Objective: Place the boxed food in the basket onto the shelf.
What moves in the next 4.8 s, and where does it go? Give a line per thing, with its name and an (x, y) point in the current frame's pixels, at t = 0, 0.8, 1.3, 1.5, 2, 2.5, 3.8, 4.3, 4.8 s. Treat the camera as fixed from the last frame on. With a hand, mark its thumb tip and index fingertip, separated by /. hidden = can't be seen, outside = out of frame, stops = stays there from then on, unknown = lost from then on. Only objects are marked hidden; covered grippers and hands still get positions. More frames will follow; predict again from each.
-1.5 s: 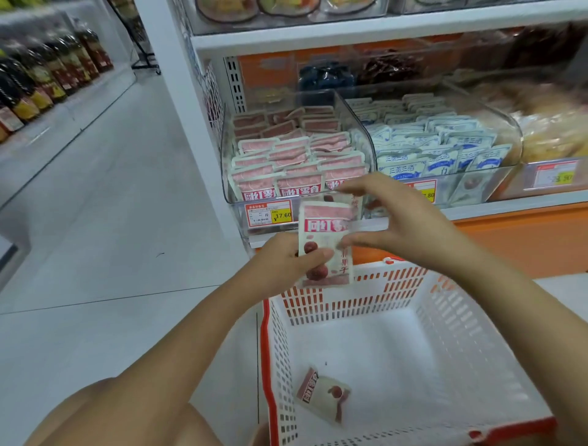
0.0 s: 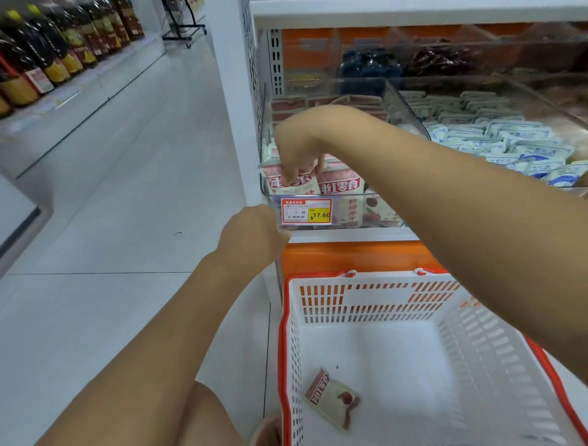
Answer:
pink and white snack packet: (332, 399) (332, 399) (332, 399) (331, 396) (334, 380) (374, 267) (358, 164) (353, 166) (354, 173)
left hand: (290, 226)/(276, 235) (293, 254)/(281, 264) (293, 326)/(283, 331) (292, 326)/(287, 332) (291, 327)/(286, 332) (378, 251)/(390, 275) (339, 175)/(328, 153) (345, 182)/(325, 175) (339, 183)/(333, 177)
right hand: (282, 180)/(301, 174) (291, 187)/(303, 177) (328, 321)/(350, 330) (335, 389)/(344, 372) (337, 384)/(345, 382) (368, 277)/(371, 257) (365, 162)/(387, 146) (349, 173)/(363, 143) (355, 185)/(363, 162)

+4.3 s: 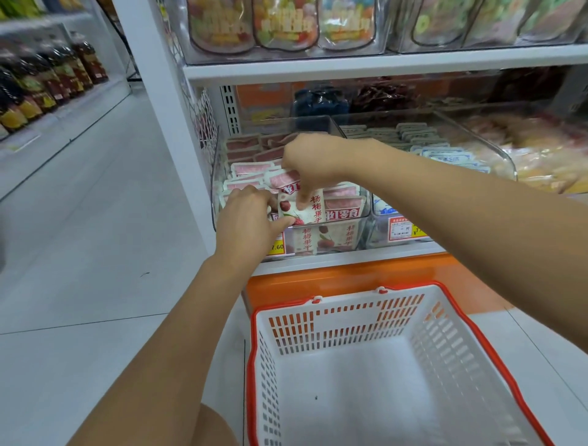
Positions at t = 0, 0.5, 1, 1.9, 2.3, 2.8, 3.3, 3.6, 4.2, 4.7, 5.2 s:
pink and white snack packet: (300, 200) (302, 205) (302, 220) (292, 224) (296, 229) (299, 223) stops
left hand: (294, 215)/(275, 209) (289, 216)/(284, 210) (292, 218)/(286, 208) (239, 218)/(255, 205) (237, 217)/(254, 202) (274, 189)/(261, 181) (280, 191)/(258, 198) (256, 171)/(242, 164) (275, 161)/(253, 155) (280, 161)/(265, 142) (280, 164)/(266, 145)
right hand: (296, 207)/(305, 180) (304, 216)/(308, 195) (301, 223)/(306, 210) (287, 218)/(297, 227) (298, 219)/(294, 215) (283, 183)/(273, 179) (247, 167)/(242, 167) (246, 164)/(241, 169) (271, 150)/(264, 152) (307, 133)/(310, 139) (285, 134)/(295, 143)

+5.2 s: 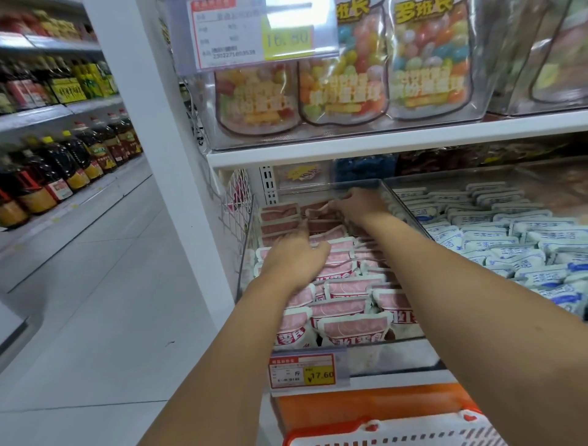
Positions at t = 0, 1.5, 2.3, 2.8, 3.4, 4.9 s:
left hand: (323, 241)/(306, 216) (355, 238)/(338, 209) (328, 299)/(302, 322) (330, 297)/(329, 303) (353, 315)/(343, 308) (395, 306)/(377, 257)
right hand: (328, 201)/(339, 209) (386, 260)/(379, 235) (340, 285)/(351, 289) (334, 286)/(348, 289) (346, 296)/(345, 290) (434, 294)/(435, 301)

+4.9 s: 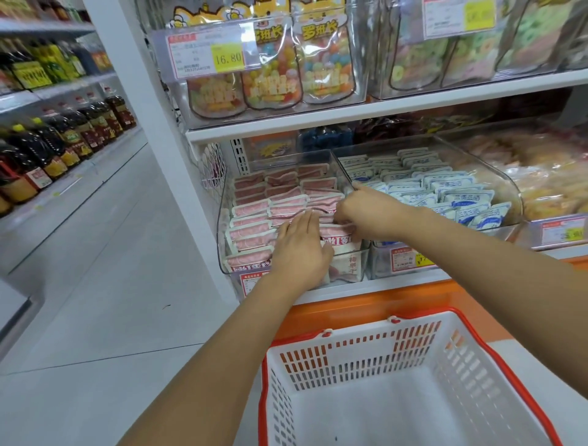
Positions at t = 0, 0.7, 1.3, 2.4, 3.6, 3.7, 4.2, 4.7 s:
left hand: (328, 236)/(317, 205) (281, 223)/(261, 208) (269, 230)/(252, 219) (252, 237)/(248, 236) (463, 211)/(437, 192) (475, 210)/(437, 200) (466, 184)/(446, 199) (364, 183)/(357, 185)
right hand: (356, 228)/(354, 230) (305, 208)/(317, 187) (306, 218)/(306, 199) (360, 223)/(342, 203) (471, 203)/(467, 206) (477, 202)/(468, 209) (472, 197)/(464, 203) (461, 181)/(458, 188)

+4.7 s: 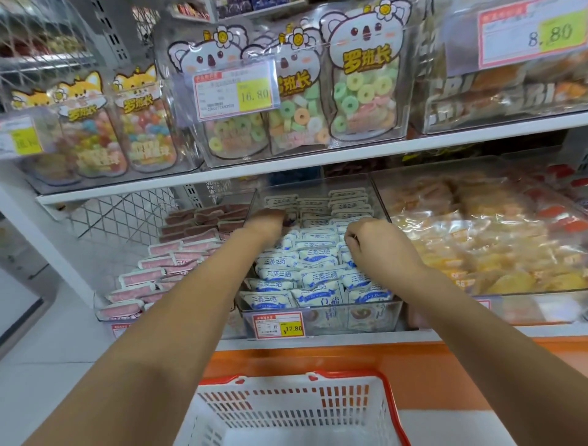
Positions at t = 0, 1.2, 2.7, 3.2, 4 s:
left hand: (282, 226)/(280, 226) (444, 239)/(414, 230) (429, 210)/(404, 212) (422, 210)/(420, 196) (422, 223)/(417, 225)
right hand: (360, 238)/(355, 247) (493, 235)/(482, 222) (430, 199)/(424, 186) (424, 192)/(418, 174) (456, 204)/(451, 202)

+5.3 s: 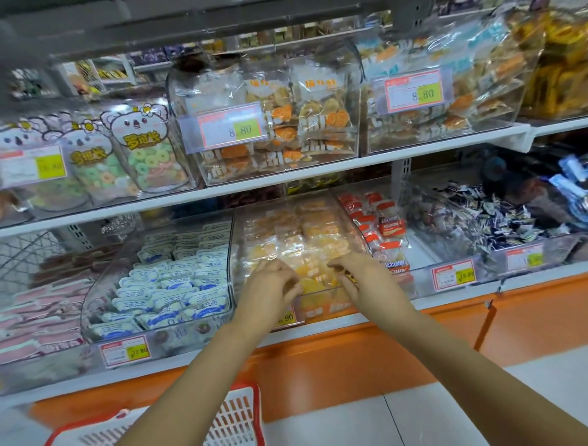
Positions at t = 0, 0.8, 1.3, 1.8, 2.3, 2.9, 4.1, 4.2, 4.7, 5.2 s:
red and clear snack pouch: (393, 261) (393, 261) (393, 261) (393, 261) (384, 259) (379, 254) stops
red and clear snack pouch: (390, 220) (390, 220) (390, 220) (388, 218) (392, 219) (396, 227) (403, 232) (399, 236) stops
left hand: (304, 283)/(302, 277) (309, 280)/(317, 276) (367, 230)/(348, 210) (363, 229)/(347, 206) stops
right hand: (340, 272)/(327, 261) (341, 262)/(331, 246) (388, 217)/(379, 239) (377, 209)/(374, 228) (392, 278)/(393, 271) (393, 229)/(395, 221) (412, 229)/(417, 223) (401, 241)/(409, 233) (399, 241)/(395, 221) (396, 225)/(394, 213)

